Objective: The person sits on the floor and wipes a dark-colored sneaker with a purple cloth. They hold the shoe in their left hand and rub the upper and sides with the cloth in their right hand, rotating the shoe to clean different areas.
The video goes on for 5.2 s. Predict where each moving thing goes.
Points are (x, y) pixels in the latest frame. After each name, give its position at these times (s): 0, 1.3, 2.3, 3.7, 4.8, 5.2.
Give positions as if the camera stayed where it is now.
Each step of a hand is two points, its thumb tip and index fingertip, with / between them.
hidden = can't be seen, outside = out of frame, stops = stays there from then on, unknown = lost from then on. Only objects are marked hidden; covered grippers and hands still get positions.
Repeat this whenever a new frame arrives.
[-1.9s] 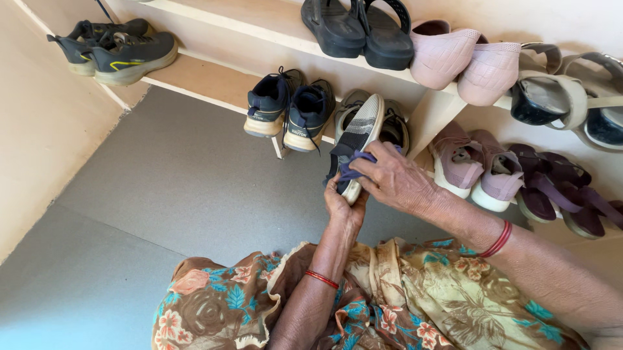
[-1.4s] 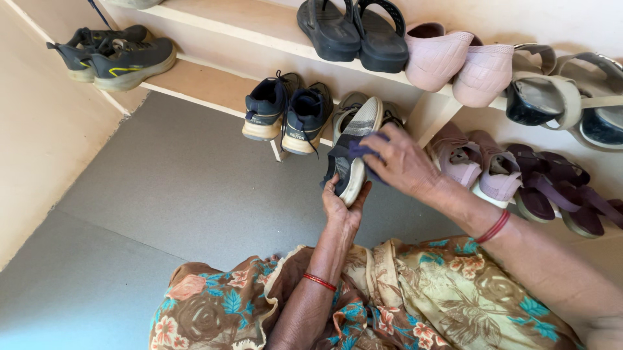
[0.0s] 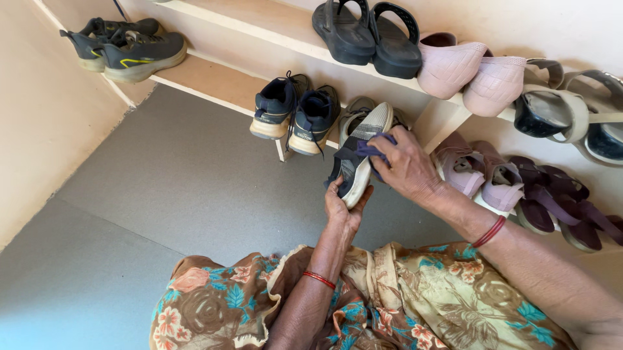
navy and grey slip-on sneaker: (357, 154) (359, 159) (362, 160) (364, 162) (380, 169) (378, 167)
purple cloth: (373, 148) (383, 141) (397, 129) (401, 133) (398, 130) (383, 151)
left hand: (339, 178)/(351, 175) (339, 185)/(347, 183) (339, 186)/(346, 184) (340, 183)/(348, 179) (364, 189)/(358, 178) (365, 189)/(356, 177)
right hand: (375, 158)/(374, 143) (385, 147)/(384, 136) (399, 129)/(399, 117) (404, 133)/(406, 121) (400, 136)/(400, 122) (385, 154)/(382, 148)

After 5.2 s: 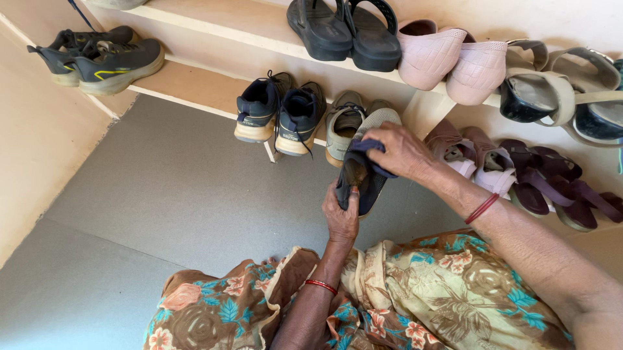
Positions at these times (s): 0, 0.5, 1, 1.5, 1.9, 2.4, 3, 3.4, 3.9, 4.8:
purple cloth: (370, 149) (371, 149) (376, 139) (384, 130) (383, 120) (380, 114) (380, 109) (375, 122) stops
left hand: (354, 189)/(345, 177) (362, 195)/(349, 173) (367, 202)/(353, 173) (367, 200)/(354, 173) (362, 196)/(351, 172) (354, 192)/(348, 173) (349, 192)/(343, 179) stops
right hand: (372, 152)/(369, 146) (373, 150)/(368, 143) (382, 145)/(372, 139) (387, 138)/(382, 129) (388, 133)/(383, 117) (385, 130)/(380, 112) (386, 129)/(384, 106) (382, 144)/(374, 117) (388, 149)/(372, 120) (386, 146)/(371, 123)

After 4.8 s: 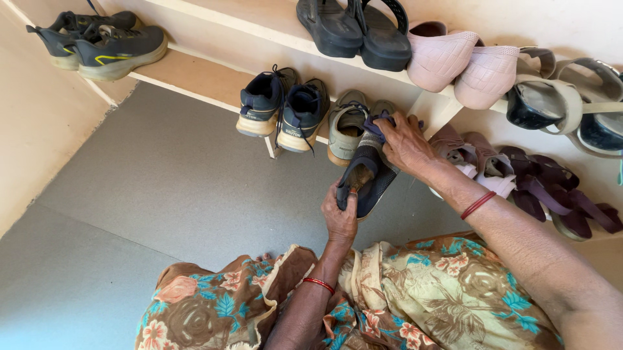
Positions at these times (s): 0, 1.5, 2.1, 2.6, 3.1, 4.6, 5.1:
purple cloth: (378, 124) (382, 119) (382, 115) (384, 113) (368, 128) (361, 140) (358, 146)
right hand: (390, 145)/(377, 121) (395, 142)/(382, 118) (396, 134)/(386, 110) (393, 129)/(385, 105) (380, 144)/(367, 122) (375, 157)/(358, 136) (372, 162)/(354, 142)

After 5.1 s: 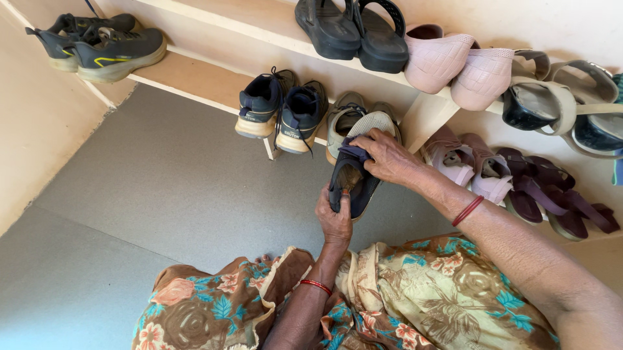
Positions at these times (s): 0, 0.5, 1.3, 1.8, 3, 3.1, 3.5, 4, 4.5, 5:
purple cloth: (356, 148) (379, 109) (369, 120) (363, 129) (375, 106) (375, 112) (367, 120) (359, 135) (351, 150) (367, 119)
right hand: (370, 164)/(352, 144) (390, 133)/(379, 109) (382, 143)/(367, 120) (377, 150)/(360, 128) (385, 130)/(375, 107) (386, 134)/(375, 109) (380, 142)/(366, 120) (373, 151)/(357, 131) (366, 160)/(349, 145) (381, 141)/(367, 120)

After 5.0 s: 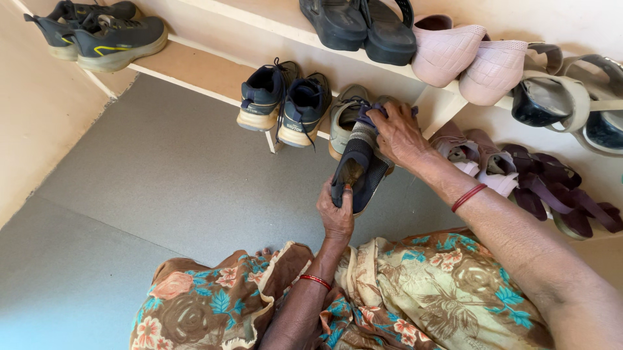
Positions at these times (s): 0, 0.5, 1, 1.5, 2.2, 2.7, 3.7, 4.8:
purple cloth: (371, 114) (361, 131) (360, 136) (366, 123) (373, 112) (360, 134) (366, 126) (376, 115)
right hand: (384, 137)/(370, 115) (376, 147)/(359, 126) (371, 148)/(357, 130) (381, 144)/(366, 121) (383, 132)/(372, 111) (376, 150)/(360, 129) (381, 144)/(364, 123) (390, 136)/(374, 115)

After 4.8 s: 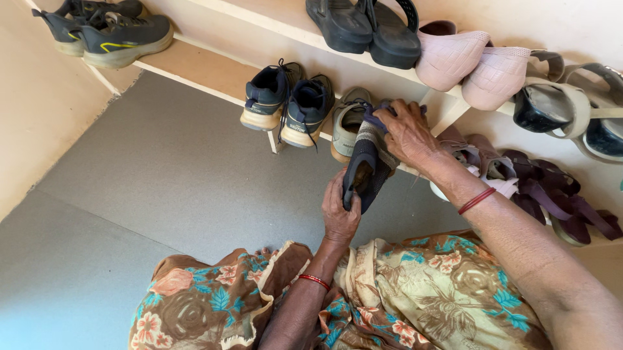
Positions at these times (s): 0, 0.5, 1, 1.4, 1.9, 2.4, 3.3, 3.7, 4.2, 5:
purple cloth: (378, 117) (375, 108) (366, 136) (387, 105) (366, 141) (381, 129) (368, 150) (372, 143) (378, 122) (360, 142)
right hand: (392, 138)/(376, 117) (389, 129)/(376, 108) (383, 151)/(363, 133) (398, 128)/(385, 108) (381, 154)/(363, 137) (395, 147)/(379, 127) (380, 162)/(369, 144) (383, 159)/(370, 136) (385, 140)/(375, 115) (373, 152)/(357, 136)

